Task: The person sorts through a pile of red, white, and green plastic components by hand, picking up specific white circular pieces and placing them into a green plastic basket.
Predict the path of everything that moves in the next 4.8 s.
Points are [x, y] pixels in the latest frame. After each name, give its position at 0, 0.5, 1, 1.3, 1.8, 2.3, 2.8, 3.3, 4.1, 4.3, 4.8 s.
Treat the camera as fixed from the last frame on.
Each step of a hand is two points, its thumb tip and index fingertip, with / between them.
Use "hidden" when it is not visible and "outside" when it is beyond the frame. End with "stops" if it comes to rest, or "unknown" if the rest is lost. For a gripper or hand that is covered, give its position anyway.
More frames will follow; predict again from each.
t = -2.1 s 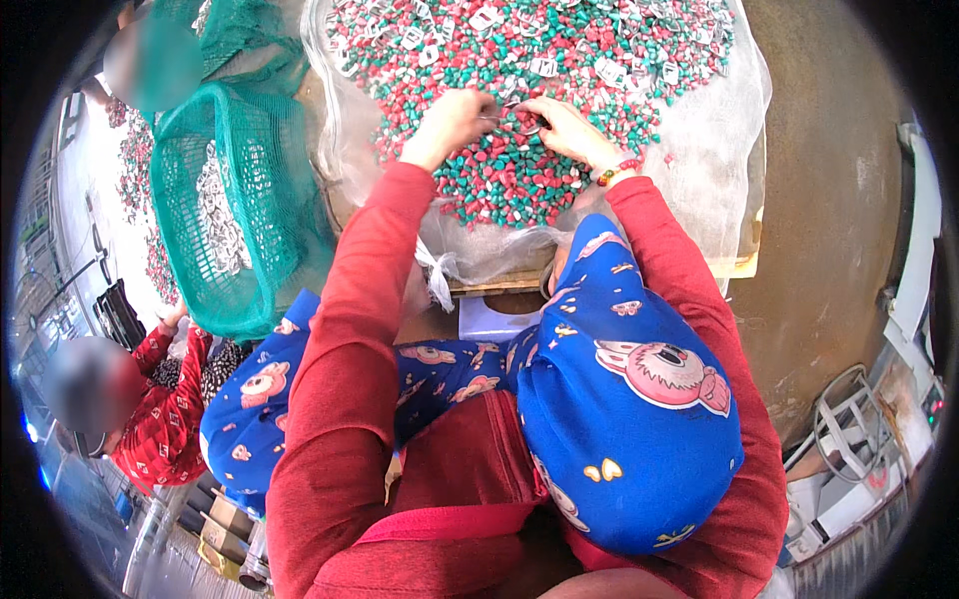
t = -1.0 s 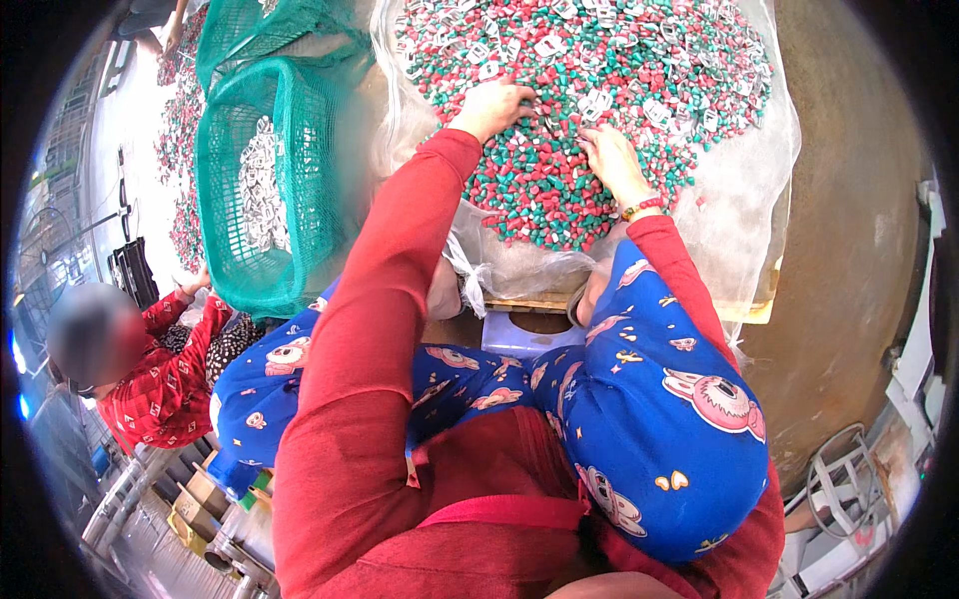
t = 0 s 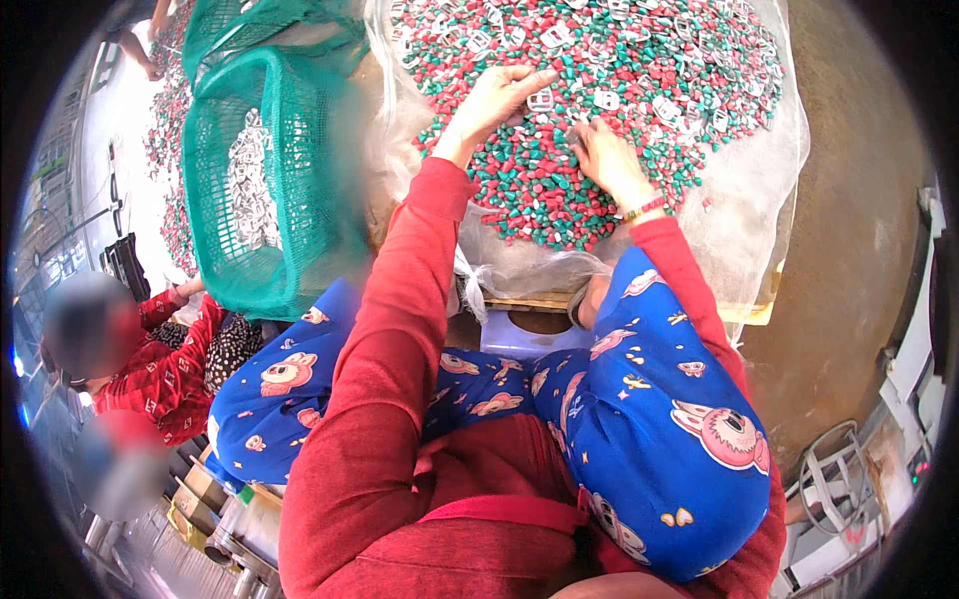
bunch of silvery-white buckles: [577, 132] [693, 143] [620, 123] [629, 126] [646, 130] [628, 110] [268, 150] hidden hidden hidden hidden
silvery-white buckle: [539, 99] [548, 83] [557, 66] [398, 129] [420, 156] [420, 156] [420, 156] [420, 156] hidden hidden hidden
silvery-white buckle: [605, 100] [605, 100] [605, 100] [605, 100] [605, 100] [547, 190] hidden hidden hidden hidden hidden
silvery-white buckle: hidden hidden hidden hidden hidden hidden hidden hidden [676, 149] [714, 213] hidden
left hand: [548, 77]/[536, 91] [578, 129]/[576, 120] [570, 33]/[594, 45] [603, 95]/[607, 79] [598, 115]/[586, 116] [568, 133]/[587, 133] [240, 151]/[235, 134] [436, 140]/[421, 120] [680, 163]/[683, 160] [713, 222]/[705, 220] [695, 226]/[691, 205]
right hand: [579, 141]/[583, 131] [705, 128]/[700, 120] [622, 119]/[627, 120] [631, 124]/[640, 112] [639, 130]/[638, 124] [637, 110]/[627, 103] [467, 66]/[460, 59] [473, 113]/[475, 108] [724, 227]/[719, 216] [709, 231]/[714, 222] [707, 233]/[714, 223]

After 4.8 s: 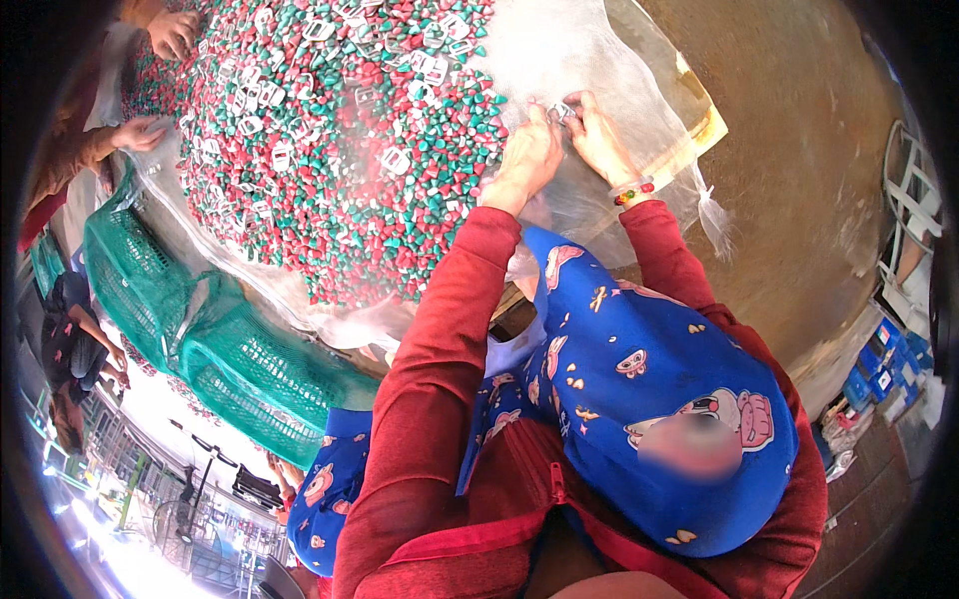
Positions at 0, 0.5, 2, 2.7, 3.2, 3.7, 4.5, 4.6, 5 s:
silvery-white buckle: [563, 111] [561, 114] [583, 98] [565, 113] [560, 108] hidden hidden hidden [587, 79]
left hand: [553, 128]/[534, 111] [545, 124]/[536, 112] [575, 98]/[592, 93] [553, 131]/[554, 113] [562, 125]/[558, 120] [572, 123]/[561, 108] [568, 128]/[568, 120] [573, 158]/[568, 145] [390, 165]/[381, 150]
right hand: [574, 118]/[573, 100] [571, 119]/[572, 103] [580, 104]/[583, 97] [573, 125]/[574, 104] [568, 123]/[556, 100] [576, 120]/[567, 96] [583, 116]/[584, 95] [610, 104]/[605, 96] [590, 82]/[586, 70]

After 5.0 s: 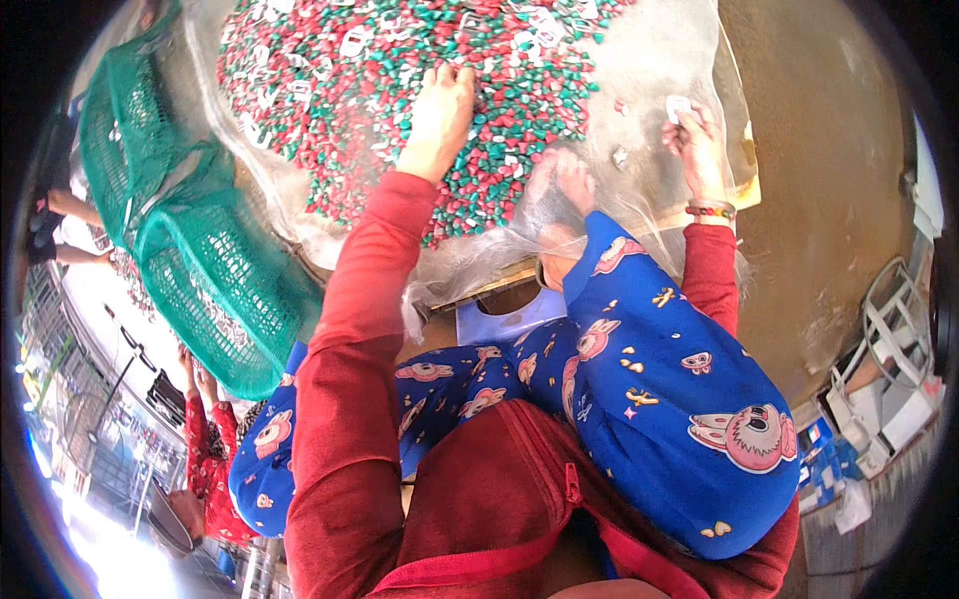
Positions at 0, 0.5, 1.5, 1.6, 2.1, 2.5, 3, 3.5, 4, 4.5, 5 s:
silvery-white buckle: [677, 108] [644, 128] [649, 128] [650, 128] hidden hidden hidden hidden hidden hidden hidden
silvery-white buckle: [619, 156] [619, 156] hidden hidden hidden hidden hidden [627, 156] [630, 145] stops
left hand: [465, 96]/[464, 78] [621, 120]/[618, 113] [634, 136]/[630, 121] [635, 136]/[631, 121] [649, 132]/[646, 133] [618, 135]/[615, 116] [553, 151]/[537, 140] [546, 100]/[543, 103] [614, 140]/[601, 135] [617, 143]/[609, 137] [626, 153]/[614, 134]
right hand: [681, 112]/[678, 100] [646, 137]/[653, 125] [648, 136]/[650, 118] [649, 137]/[651, 117] [650, 130]/[656, 113] [673, 129]/[676, 115] [330, 163]/[276, 125] [621, 161]/[635, 142] [631, 149]/[628, 131] stops

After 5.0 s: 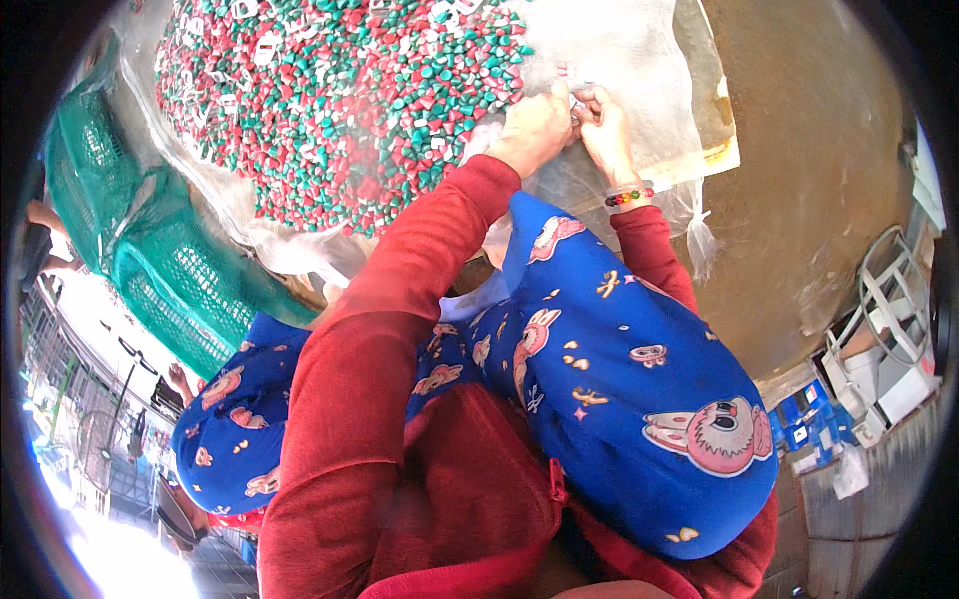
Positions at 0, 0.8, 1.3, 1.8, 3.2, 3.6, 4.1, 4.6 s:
silvery-white buckle: [574, 102] [559, 74] [345, 140] [274, 155] [157, 237] [157, 261] [155, 250] [154, 217]
left hand: [571, 117]/[557, 96] [482, 91]/[502, 81] [339, 156]/[337, 135] [269, 183]/[281, 146] [168, 263]/[167, 238] [165, 292]/[160, 282] [164, 308]/[161, 300] [149, 314]/[148, 292]
right hand: [576, 109]/[572, 98] [573, 73]/[560, 63] [354, 126]/[352, 120] [282, 154]/[277, 136] [163, 242]/[149, 215] [158, 247]/[146, 225] [161, 219]/[153, 181] [177, 153]/[166, 133]

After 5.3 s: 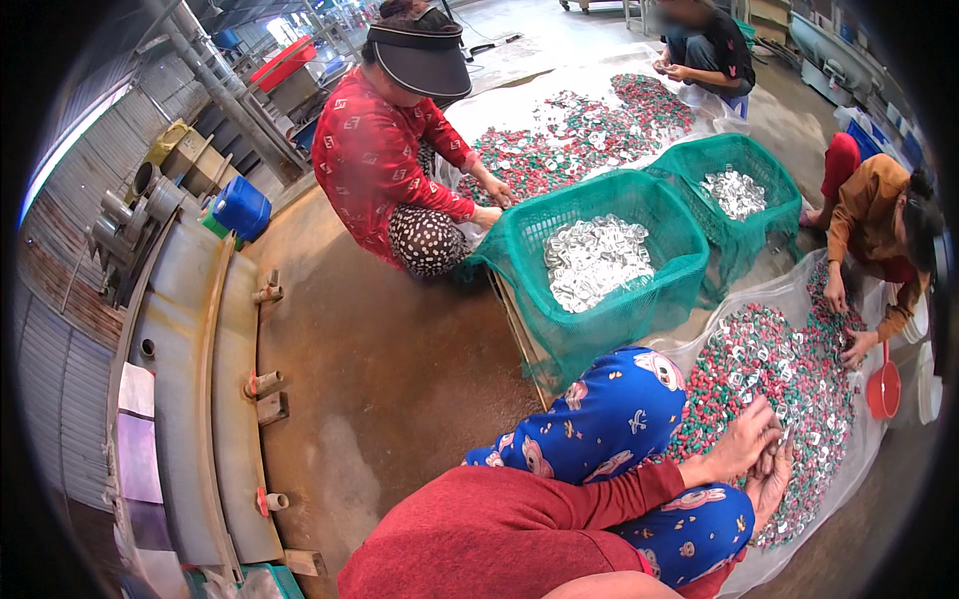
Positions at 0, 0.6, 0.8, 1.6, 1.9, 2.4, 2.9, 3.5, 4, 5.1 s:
silvery-white buckle: [784, 436] [785, 431] [778, 434] [781, 433] [782, 432] [781, 443] [778, 460] [779, 451] [780, 448] [770, 449]
left hand: [775, 432]/[774, 426] [775, 433]/[776, 426] [770, 430]/[770, 427] [764, 436]/[767, 430] [775, 429]/[774, 430] [775, 437]/[782, 429] [778, 446]/[779, 444] [777, 442]/[777, 443] [775, 443]/[771, 447] [746, 396]/[751, 400]

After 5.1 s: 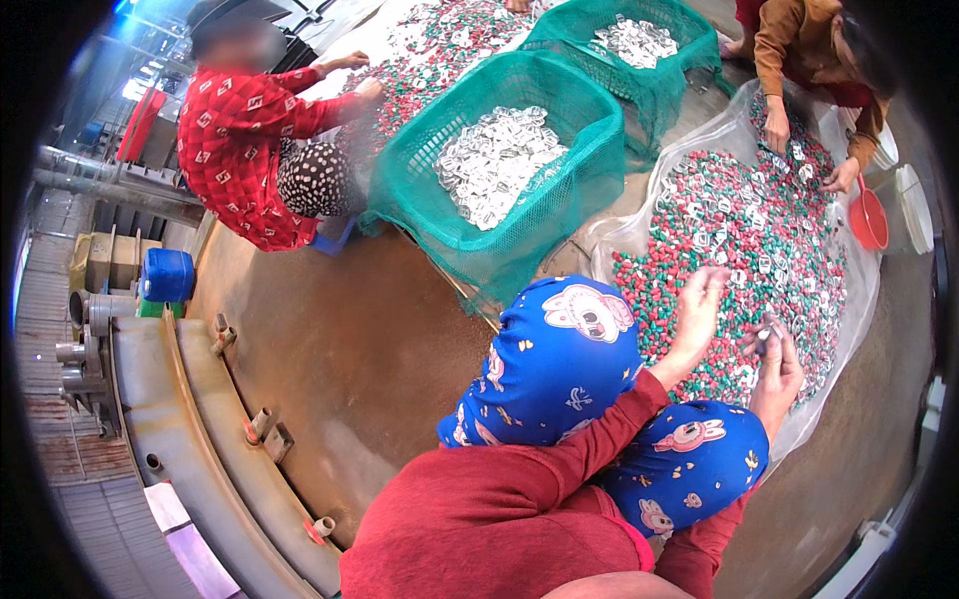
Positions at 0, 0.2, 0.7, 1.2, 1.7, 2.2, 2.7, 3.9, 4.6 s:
silvery-white buckle: [766, 334] [781, 322] [779, 326] [776, 340] [776, 345] [769, 333] [824, 364] hidden hidden
left hand: [720, 273]/[728, 274] [769, 330]/[771, 313] [769, 324]/[770, 324] [770, 328]/[768, 337] [771, 331]/[774, 338] [773, 344]/[773, 348] [738, 303]/[726, 274] [745, 306]/[732, 312] [711, 340]/[703, 339]
right hand: [775, 335]/[769, 316] [787, 329]/[785, 308] [767, 342]/[782, 314] [766, 359]/[781, 328] [765, 360]/[780, 328] [761, 347]/[771, 323] [818, 371]/[822, 360] [736, 367]/[730, 359] [723, 344]/[726, 343]

